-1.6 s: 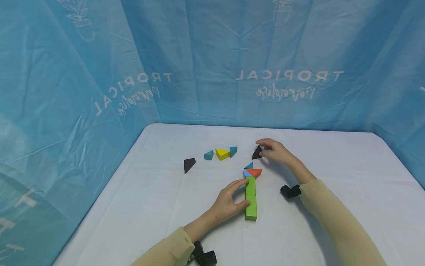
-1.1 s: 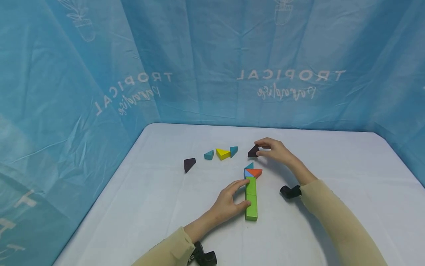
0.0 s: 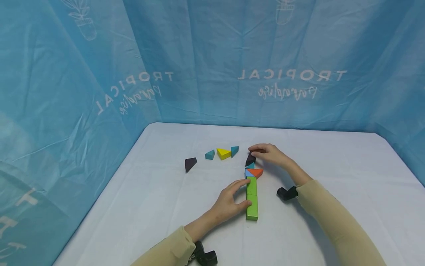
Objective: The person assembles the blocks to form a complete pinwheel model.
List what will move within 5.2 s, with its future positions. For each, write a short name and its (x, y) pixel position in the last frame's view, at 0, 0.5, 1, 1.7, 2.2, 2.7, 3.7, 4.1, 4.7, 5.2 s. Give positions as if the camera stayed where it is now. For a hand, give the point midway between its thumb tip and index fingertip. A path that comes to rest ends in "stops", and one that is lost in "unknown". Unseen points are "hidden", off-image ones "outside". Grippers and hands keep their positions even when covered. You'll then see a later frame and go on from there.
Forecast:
right hand: (246, 151) (243, 155) (242, 156) (250, 149) (255, 179) (252, 187) (250, 193) unknown

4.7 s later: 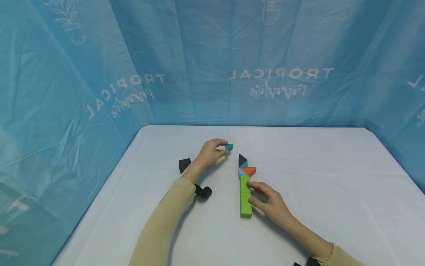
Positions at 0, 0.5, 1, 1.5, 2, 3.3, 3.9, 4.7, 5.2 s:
teal triangular block: (229, 147) (229, 157) (229, 166) (229, 167) (232, 164) stops
left hand: (224, 147) (222, 156) (223, 164) (224, 165) (228, 162) (231, 160) (231, 161) (213, 142) (212, 151)

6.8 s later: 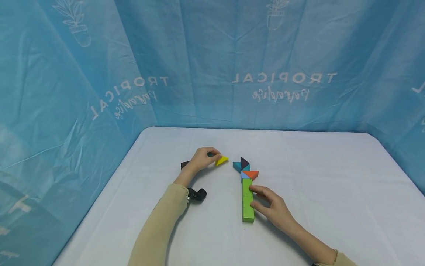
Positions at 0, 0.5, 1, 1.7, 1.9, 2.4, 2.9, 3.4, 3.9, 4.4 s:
yellow triangular block: (222, 160) (220, 156) (219, 152) (223, 169) (223, 168) (227, 167) (232, 168) stops
left hand: (217, 155) (215, 153) (215, 151) (219, 166) (219, 166) (222, 166) (227, 166) (228, 166) (214, 156) (204, 155)

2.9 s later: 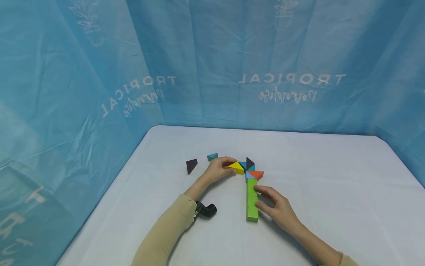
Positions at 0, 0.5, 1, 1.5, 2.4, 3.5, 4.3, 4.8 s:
teal triangular block: (212, 157) (212, 157) (212, 157) (212, 157) (216, 157) (222, 177) (221, 175) (220, 173)
left hand: (232, 165) (233, 166) (219, 155) (210, 154) (212, 156) (218, 172) (216, 169) (213, 171)

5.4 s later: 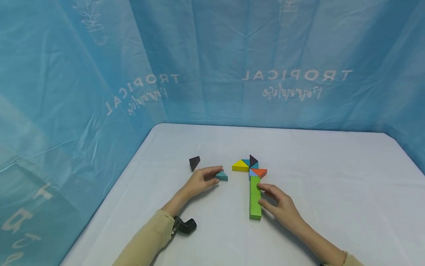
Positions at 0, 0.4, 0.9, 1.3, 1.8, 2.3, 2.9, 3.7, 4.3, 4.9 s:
teal triangular block: (222, 176) (222, 180) (221, 180) (223, 181) (234, 178) (242, 173) stops
left hand: (216, 174) (215, 176) (213, 177) (214, 179) (226, 177) (235, 173) (236, 171) (237, 170) (223, 159) (188, 161)

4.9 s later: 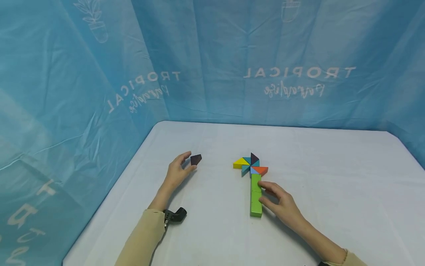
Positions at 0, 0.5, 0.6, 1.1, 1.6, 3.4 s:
dark brown triangular block: (195, 160) (196, 160) (197, 160) (200, 154) (228, 158) hidden
left hand: (189, 159) (190, 161) (190, 161) (194, 156) (221, 160) unknown

